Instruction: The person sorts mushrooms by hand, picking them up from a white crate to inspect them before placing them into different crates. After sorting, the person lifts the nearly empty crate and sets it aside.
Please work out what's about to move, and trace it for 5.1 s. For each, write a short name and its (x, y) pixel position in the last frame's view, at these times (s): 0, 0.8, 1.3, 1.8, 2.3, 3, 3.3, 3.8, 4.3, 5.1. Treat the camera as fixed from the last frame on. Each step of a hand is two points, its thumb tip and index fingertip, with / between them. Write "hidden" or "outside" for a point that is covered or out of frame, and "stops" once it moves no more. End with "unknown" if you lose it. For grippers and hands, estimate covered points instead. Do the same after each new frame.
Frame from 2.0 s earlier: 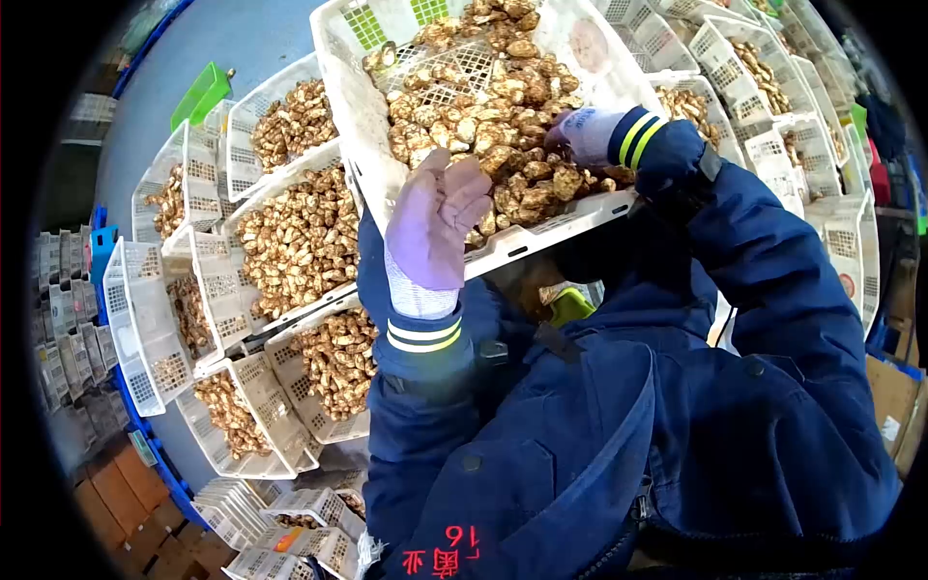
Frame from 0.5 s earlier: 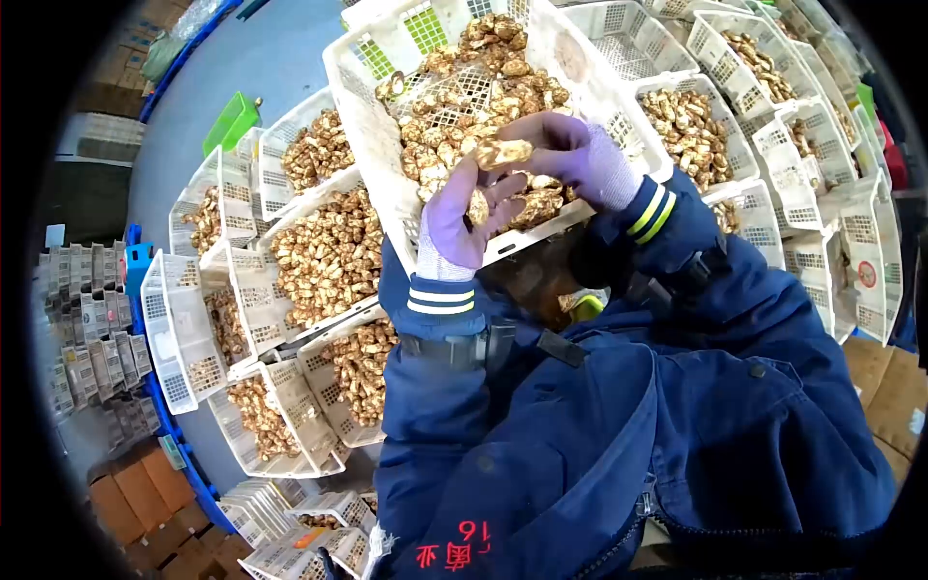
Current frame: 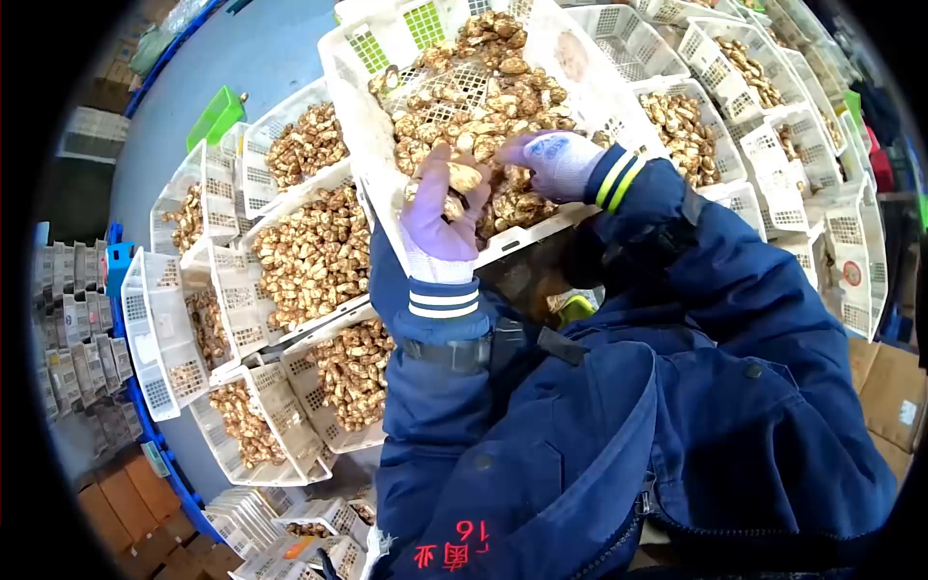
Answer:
white plastic crate of mushrooms: (478, 113) (478, 113) (478, 113) (478, 113) (478, 113) (478, 113) (490, 116) (501, 112) stops
small tan mushroom: (452, 207) (463, 187) (448, 185) (519, 188) (685, 214) hidden hidden hidden hidden hidden
pale oblong mushroom: (461, 177) (484, 161) (480, 165) (537, 165) hidden hidden hidden hidden hidden hidden
slender tan mushroom: hidden (549, 133) (556, 145) (590, 146) hidden hidden hidden hidden hidden hidden
small pale mushroom: hidden hidden hidden hidden hidden hidden (561, 179) (504, 102) (514, 114) (533, 136)
left hand: (440, 171)/(440, 146) (505, 182)/(480, 139) (470, 176)/(467, 139) (458, 144)/(519, 130) (694, 189)/(684, 156) (375, 129)/(367, 106) (567, 184)/(569, 164) (507, 91)/(511, 89) (548, 127)/(543, 127) (557, 107)/(562, 112)
right hand: (535, 176)/(499, 158) (576, 130)/(546, 127) (583, 137)/(551, 137) (610, 147)/(583, 132) (782, 200)/(775, 173) (665, 152)/(654, 115) (651, 153)/(644, 112) stops

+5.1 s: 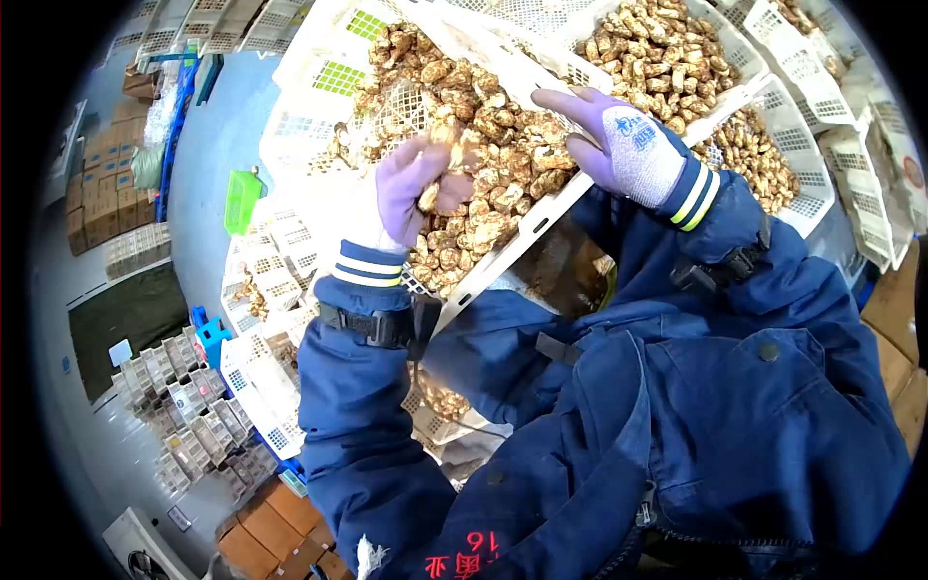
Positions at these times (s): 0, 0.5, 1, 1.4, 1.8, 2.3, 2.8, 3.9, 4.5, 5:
small pale mushroom: hidden hidden hidden hidden hidden hidden hidden (421, 185) (228, 195) hidden
left hand: (434, 156)/(458, 140) (528, 177)/(509, 144) (543, 67)/(535, 46) (477, 171)/(471, 159) (495, 186)/(487, 152) (418, 179)/(431, 145) (399, 216)/(400, 178) (448, 197)/(417, 169) (227, 194)/(252, 198) (409, 171)/(404, 161)

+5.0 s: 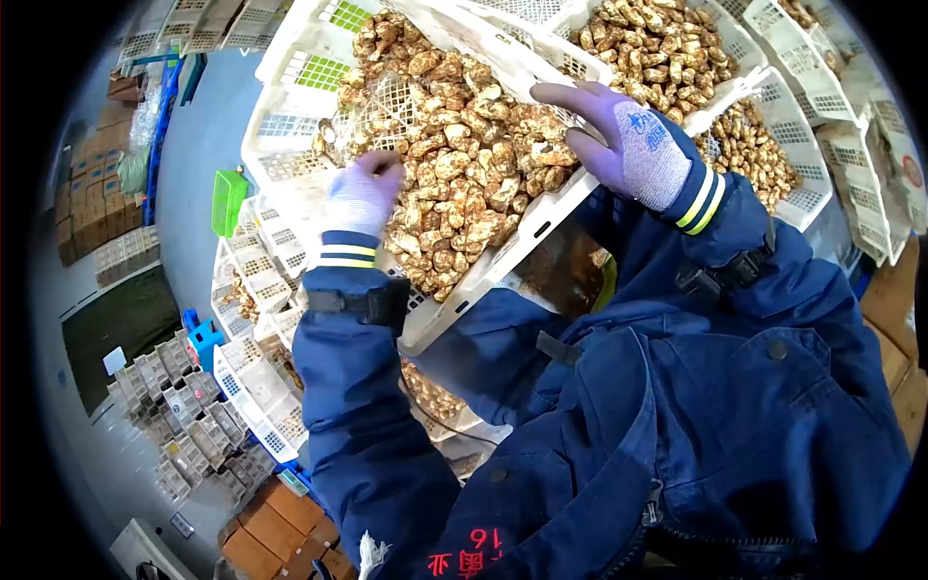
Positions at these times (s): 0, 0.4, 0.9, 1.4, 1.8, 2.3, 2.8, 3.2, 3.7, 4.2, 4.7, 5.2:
white plastic crate of mushrooms: (420, 138) (419, 141) (420, 137) (417, 138) (401, 154) (401, 154) (380, 158) (382, 159) (392, 150) (409, 147) (404, 112) (415, 132)
large thick white mushroom: hidden hidden hidden hidden (364, 249) (404, 264) (314, 289) (289, 335) (268, 330) hidden hidden hidden
left hand: (399, 170)/(393, 159) (210, 180)/(170, 188) (389, 200)/(366, 193) (388, 209)/(370, 180) (352, 278)/(298, 217) (390, 278)/(411, 227) (338, 302)/(318, 283) (278, 357)/(274, 324) (264, 342)/(274, 330) (330, 144)/(328, 119) (455, 157)/(441, 129) (341, 255)/(344, 239)
right hand: (581, 134)/(546, 89) (578, 128)/(543, 87) (583, 136)/(546, 91) (581, 135)/(543, 88) (508, 216)/(471, 131) (458, 302)/(386, 239) (518, 106)/(503, 45) (522, 108)/(501, 48) (527, 104)/(503, 47) (532, 97)/(518, 39) (536, 98)/(517, 42) (546, 95)/(533, 63)

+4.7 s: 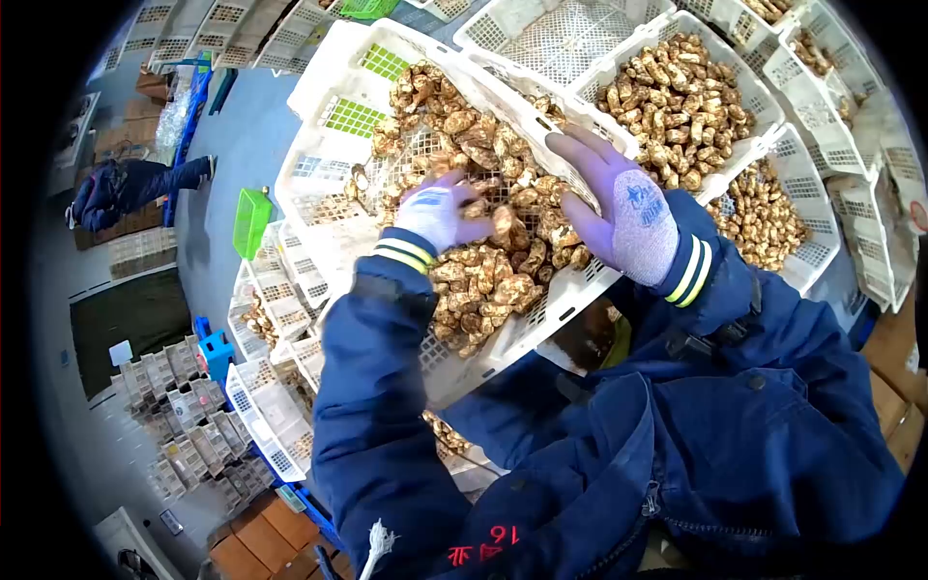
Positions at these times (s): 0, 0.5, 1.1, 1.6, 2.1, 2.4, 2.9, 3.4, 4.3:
white plastic crate of mushrooms: (442, 181) (448, 192) (417, 203) (460, 197) (456, 191) (456, 191) (456, 191) (456, 191) (468, 198)
large long brown mushroom: hidden hidden hidden hidden (470, 239) (482, 332) (520, 314) (421, 355) hidden
left hand: (487, 226)/(474, 195) (376, 312)/(376, 293) (369, 387)/(354, 365) (378, 316)/(372, 305) (462, 251)/(446, 228) (478, 339)/(480, 306) (491, 339)/(472, 269) (438, 385)/(395, 336) (289, 358)/(299, 350)
right hand: (572, 196)/(558, 139) (578, 182)/(568, 145) (654, 246)/(660, 182) (595, 194)/(591, 149) (612, 204)/(601, 151) (539, 327)/(478, 283) (563, 339)/(541, 291) (517, 351)/(476, 282) (556, 196)/(521, 164)

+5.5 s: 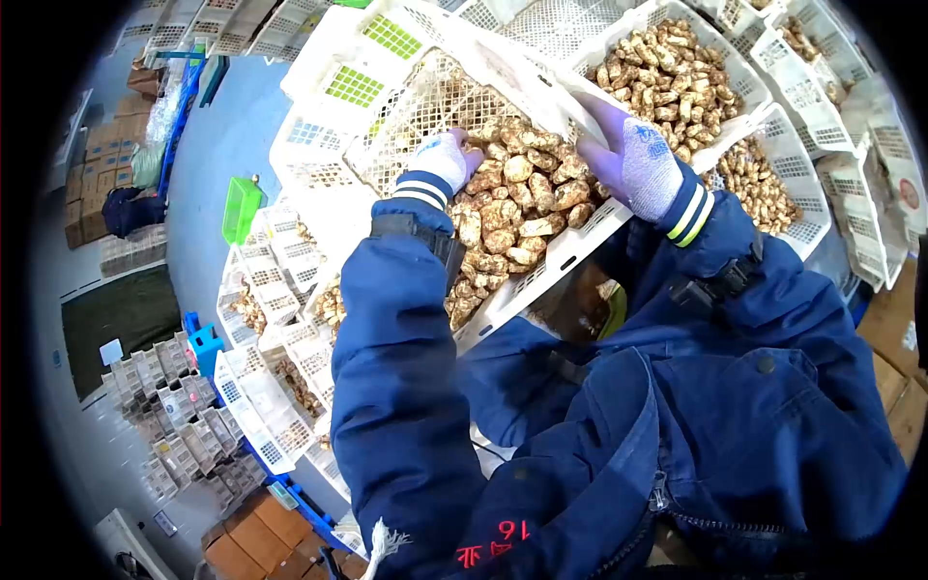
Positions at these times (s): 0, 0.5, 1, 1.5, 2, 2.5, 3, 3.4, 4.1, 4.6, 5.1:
pale oblong mushroom: hidden hidden (421, 178) (345, 380) hidden hidden hidden hidden hidden hidden hidden
stubby cream mushroom: hidden hidden hidden hidden hidden hidden (394, 216) (407, 230) (433, 259) (509, 275) (478, 271)
white-stemmed mushroom: hidden hidden hidden hidden hidden hidden hidden hidden (445, 208) (542, 206) (544, 218)
left hand: (479, 155)/(460, 137) (473, 154)/(452, 154) (419, 205)/(419, 147) (338, 377)/(340, 357) (286, 300)/(289, 272) (453, 236)/(433, 220) (377, 203)/(393, 184) (489, 208)/(460, 212) (429, 188)/(445, 169) (470, 183)/(500, 171) (441, 277)/(466, 235)
right hand: (583, 139)/(580, 98) (581, 140)/(580, 99) (582, 139)/(581, 95) (580, 138)/(576, 91) (581, 138)/(581, 91) (578, 138)/(574, 91) (578, 139)/(579, 99) (581, 139)/(577, 94) (580, 142)/(577, 108) (534, 218)/(513, 175) (544, 208)/(518, 181)

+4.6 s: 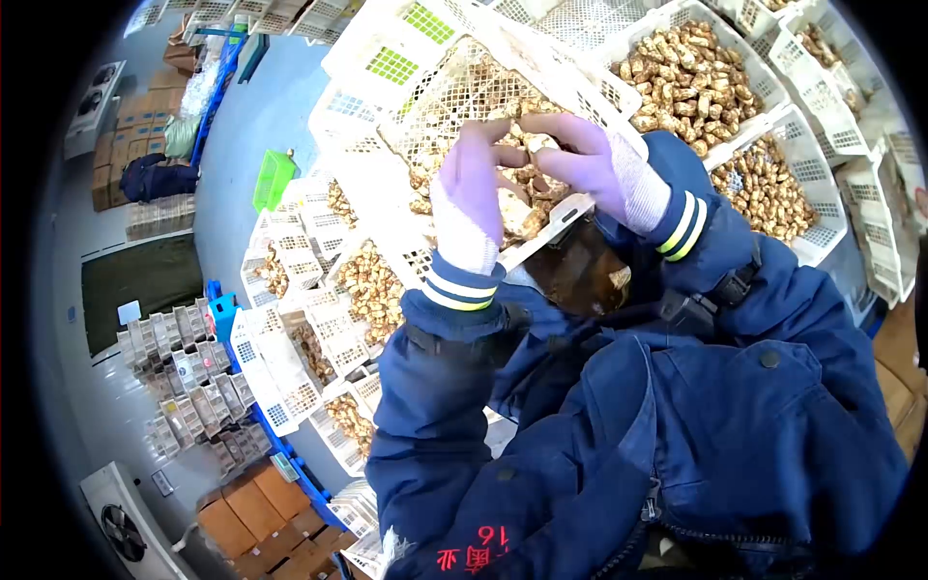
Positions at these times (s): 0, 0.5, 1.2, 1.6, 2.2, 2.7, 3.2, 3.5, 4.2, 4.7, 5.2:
stubby cream mushroom: (510, 210) (486, 212) (440, 258) (427, 295) (419, 281) (411, 289) (426, 271) (416, 281) (396, 288) (434, 306) (479, 313)
brown-capped mushroom: hidden hidden hidden hidden (417, 259) (421, 276) (439, 261) (428, 267) (408, 273) (454, 290) (498, 310)
plump tan mushroom: hidden hidden hidden hidden hidden hidden (409, 221) (409, 246) (382, 256) (422, 267) (470, 281)
mottled tan mushroom: hidden hidden hidden hidden hidden hidden hidden hidden (375, 234) (409, 252) hidden
left hand: (478, 124)/(508, 125) (452, 213)/(478, 182) (432, 275)/(417, 226) (412, 269)/(405, 237) (390, 264)/(393, 230) (417, 269)/(409, 244) (404, 243)/(412, 213) (391, 251)/(411, 220) (398, 273)/(376, 242) (378, 294)/(396, 229) (496, 310)/(453, 269)
right hand: (532, 157)/(520, 129) (542, 151)/(524, 134) (562, 134)/(533, 116) (528, 186)/(512, 177) (442, 136)/(413, 137) (489, 185)/(475, 181) (400, 212)/(395, 201) (475, 168)/(462, 163) (383, 239)/(387, 213) (437, 255)/(391, 226) (474, 293)/(450, 271)

